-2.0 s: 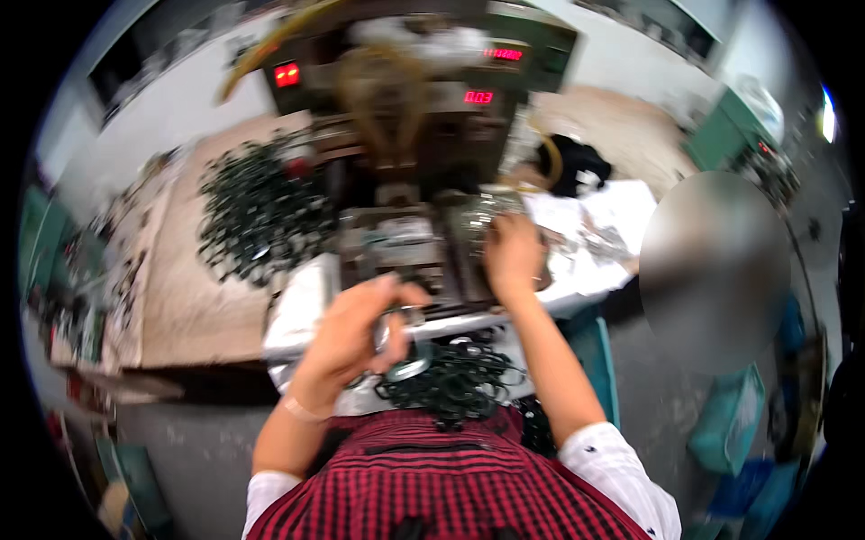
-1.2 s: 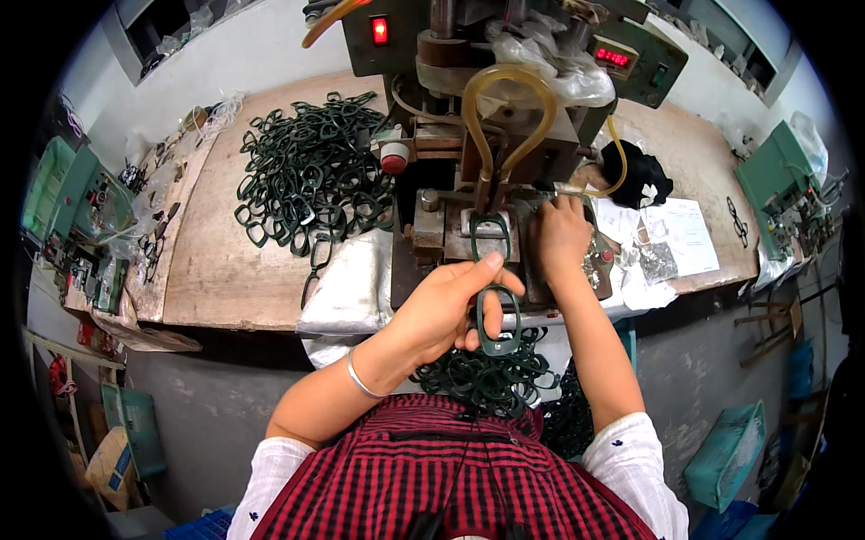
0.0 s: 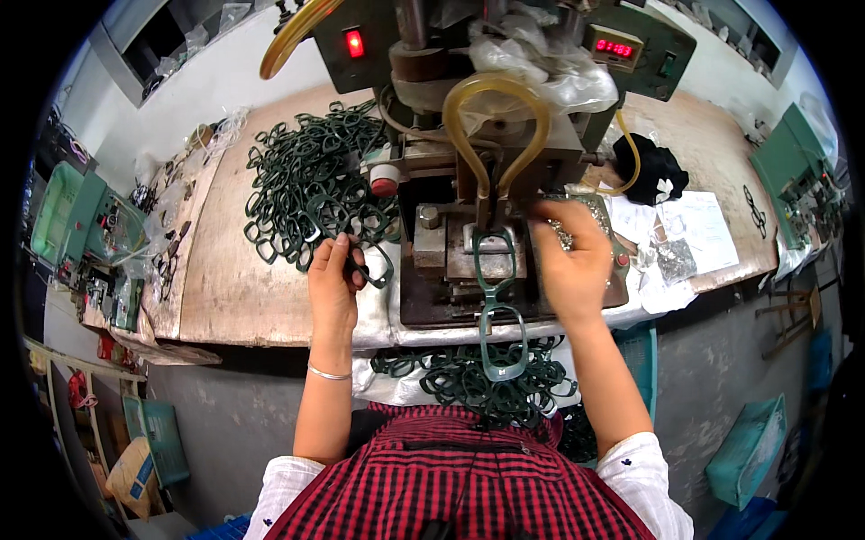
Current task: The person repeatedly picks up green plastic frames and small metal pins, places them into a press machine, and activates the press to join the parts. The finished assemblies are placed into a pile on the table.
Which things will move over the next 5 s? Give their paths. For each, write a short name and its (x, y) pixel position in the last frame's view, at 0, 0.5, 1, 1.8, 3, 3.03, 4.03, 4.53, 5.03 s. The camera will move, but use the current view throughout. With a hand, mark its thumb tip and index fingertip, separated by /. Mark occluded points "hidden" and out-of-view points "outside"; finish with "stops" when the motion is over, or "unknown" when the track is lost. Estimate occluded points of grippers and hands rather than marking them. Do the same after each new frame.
green plastic eyeglass frame: (359, 262) (362, 194) (501, 301) (530, 291) hidden hidden hidden hidden hidden
green plastic eyeglass frame: hidden hidden hidden (262, 240) (474, 291) (485, 310) (507, 299) stops
green plastic eyeglass frame: hidden hidden hidden hidden hidden hidden hidden (262, 256) (334, 207)
left hand: (337, 235)/(350, 242) (390, 214)/(391, 191) (488, 277)/(518, 302) (256, 234)/(256, 232) (496, 300)/(509, 291) (498, 302)/(517, 295) (287, 236)/(282, 225) (270, 250)/(265, 248) (322, 215)/(319, 205)
right hand: (541, 227)/(538, 211) (504, 255)/(527, 194) (582, 251)/(587, 247) (600, 237)/(601, 226) (533, 245)/(537, 214) (550, 247)/(555, 223) (600, 232)/(598, 227) (605, 268)/(607, 262) (508, 226)/(531, 189)

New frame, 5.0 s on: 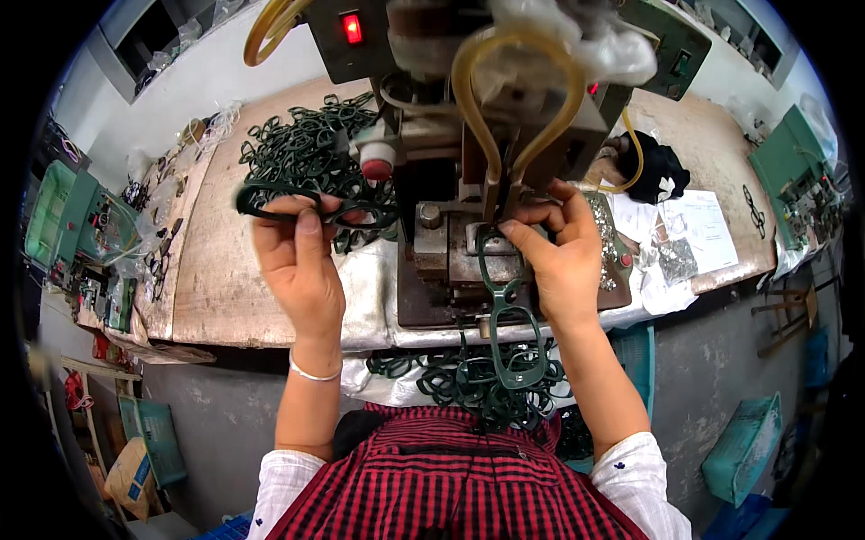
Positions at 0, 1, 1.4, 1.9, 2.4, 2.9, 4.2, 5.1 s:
green plastic eyeglass frame: (322, 209) (495, 304) (497, 307) (497, 307) (497, 307) hidden hidden hidden
green plastic eyeglass frame: hidden hidden (270, 241) (289, 263) (349, 144) (352, 210) (502, 301) (515, 298)
left hand: (310, 217)/(307, 206) (491, 331)/(497, 320) (261, 251)/(265, 239) (290, 272)/(288, 268) (325, 165)/(320, 146) (349, 211)/(333, 184) (487, 321)/(492, 318) (278, 222)/(284, 214)
right hand: (508, 226)/(531, 186) (581, 246)/(586, 237) (587, 237)/(587, 228) (582, 258)/(584, 245) (498, 224)/(517, 183) (547, 232)/(550, 224) (569, 244)/(574, 238) (598, 240)/(599, 230)

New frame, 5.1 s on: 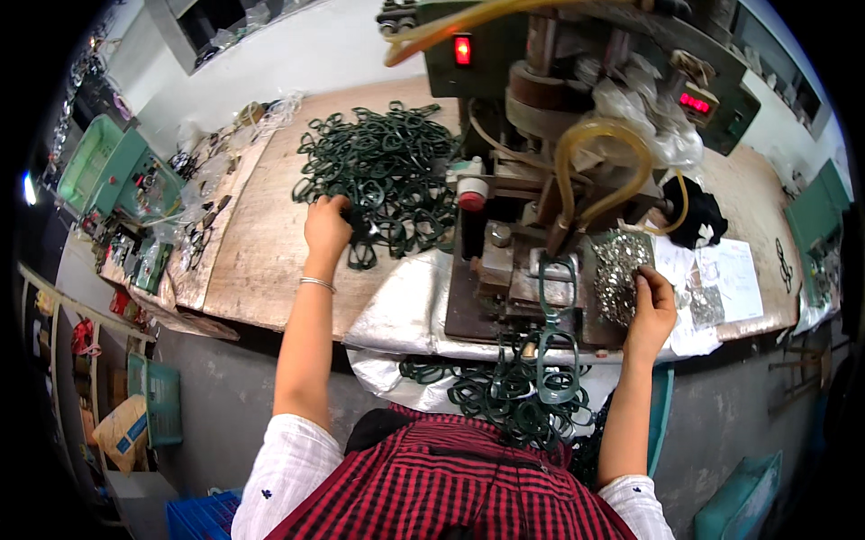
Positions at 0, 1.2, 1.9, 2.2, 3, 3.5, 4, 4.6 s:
green plastic eyeglass frame: (341, 209) (561, 334) (556, 328) (556, 328) (556, 328) hidden hidden hidden
green plastic eyeglass frame: hidden hidden hidden (368, 197) (441, 169) (559, 324) stops
left hand: (338, 215)/(346, 208) (560, 293)/(566, 348) (504, 334)/(507, 344) (380, 217)/(386, 208) (430, 187)/(415, 164) (542, 336)/(549, 335) (485, 316)/(499, 302) (374, 220)/(369, 222)
right hand: (641, 281)/(643, 271) (624, 288)/(630, 283) (634, 271)/(637, 265) (618, 268)/(620, 259) (565, 254)/(585, 219) (618, 284)/(625, 274) (634, 283)/(636, 275) (642, 307)/(642, 299)

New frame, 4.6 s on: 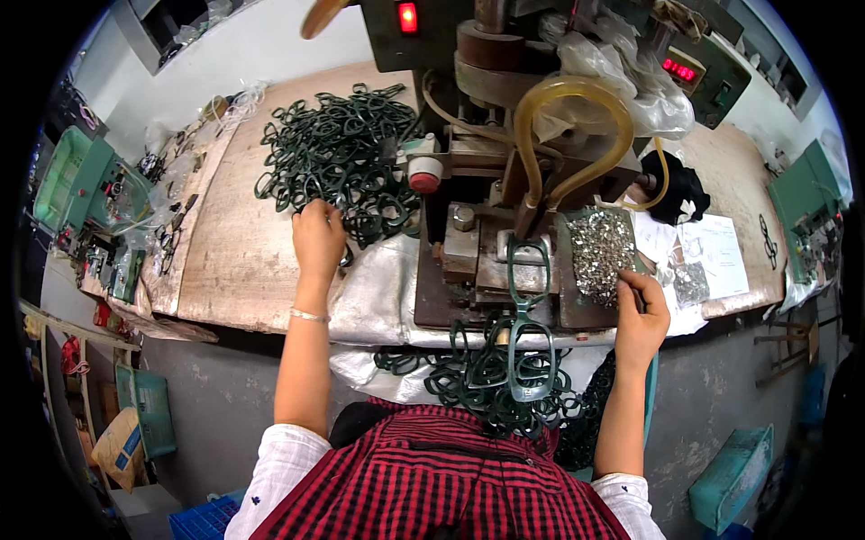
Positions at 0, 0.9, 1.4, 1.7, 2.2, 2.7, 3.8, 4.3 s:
green plastic eyeglass frame: (322, 209) (469, 306) (527, 313) (527, 315) (527, 315) (527, 315) hidden hidden
green plastic eyeglass frame: hidden hidden hidden hidden (325, 209) (351, 207) (537, 308) (523, 309)
left hand: (334, 209)/(329, 211) (449, 343)/(433, 330) (516, 331)/(514, 331) (429, 301)/(434, 292) (345, 210)/(332, 219) (354, 214)/(342, 198) (497, 334)/(514, 321) (294, 229)/(304, 224)
right hand: (621, 285)/(621, 276) (551, 252)/(562, 210) (601, 263)/(604, 256) (612, 259)/(613, 250) (615, 277)/(616, 267) (540, 237)/(563, 197) (607, 253)/(607, 245) (605, 258)/(605, 248)

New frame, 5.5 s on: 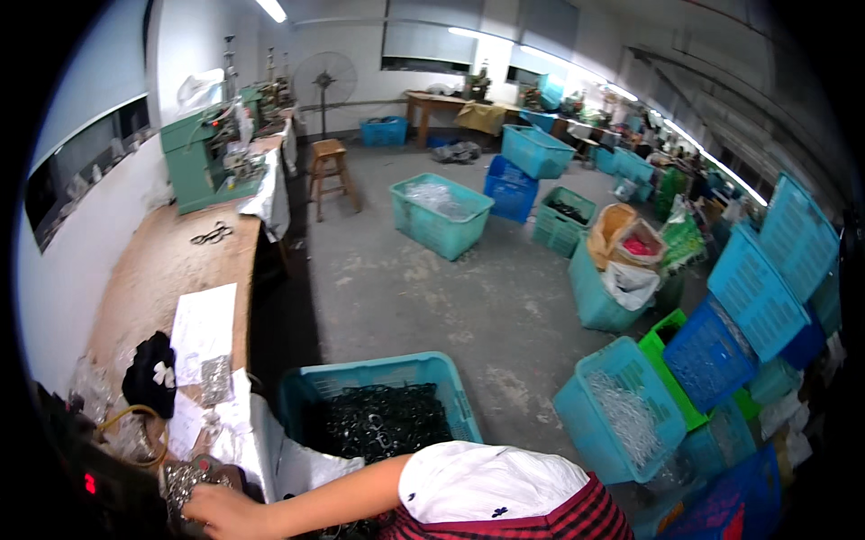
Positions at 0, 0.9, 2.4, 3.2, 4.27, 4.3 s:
right hand: (213, 529)/(193, 518) (208, 505)/(202, 498) (200, 498)/(194, 492) outside (199, 484)/(194, 479) (197, 486)/(192, 481)

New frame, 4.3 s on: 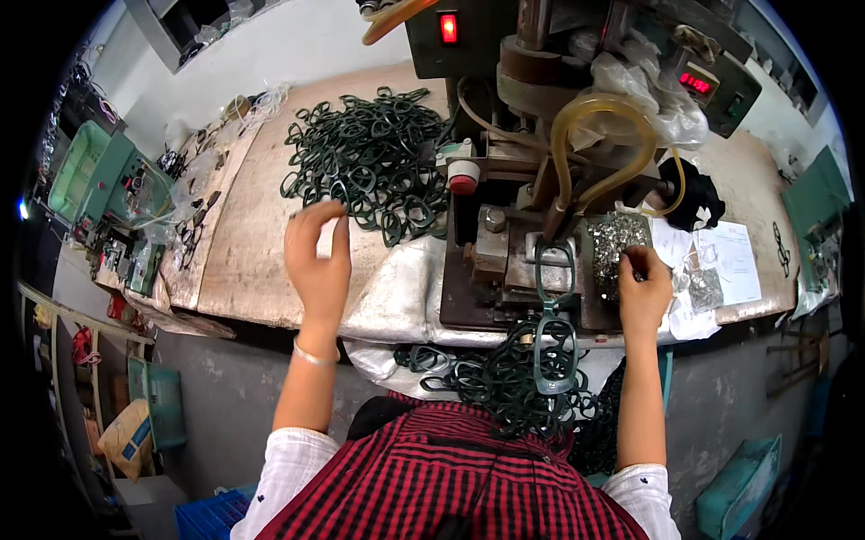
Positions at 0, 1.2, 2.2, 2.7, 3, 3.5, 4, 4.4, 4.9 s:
green plastic eyeglass frame: hidden (438, 171) hidden hidden hidden (542, 324) hidden hidden hidden
green plastic eyeglass frame: hidden hidden hidden hidden hidden (361, 190) (441, 156) (545, 310) (559, 307)
left hand: (350, 227)/(350, 215) (433, 179)/(412, 163) unknown
right hand: (627, 259)/(631, 252) (579, 244)/(589, 199) (603, 251)/(615, 249) (588, 245)/(594, 241) (595, 252)/(598, 246) (568, 242)/(594, 208) (562, 252)/(584, 202) (627, 289)/(632, 288) (615, 252)/(612, 237)

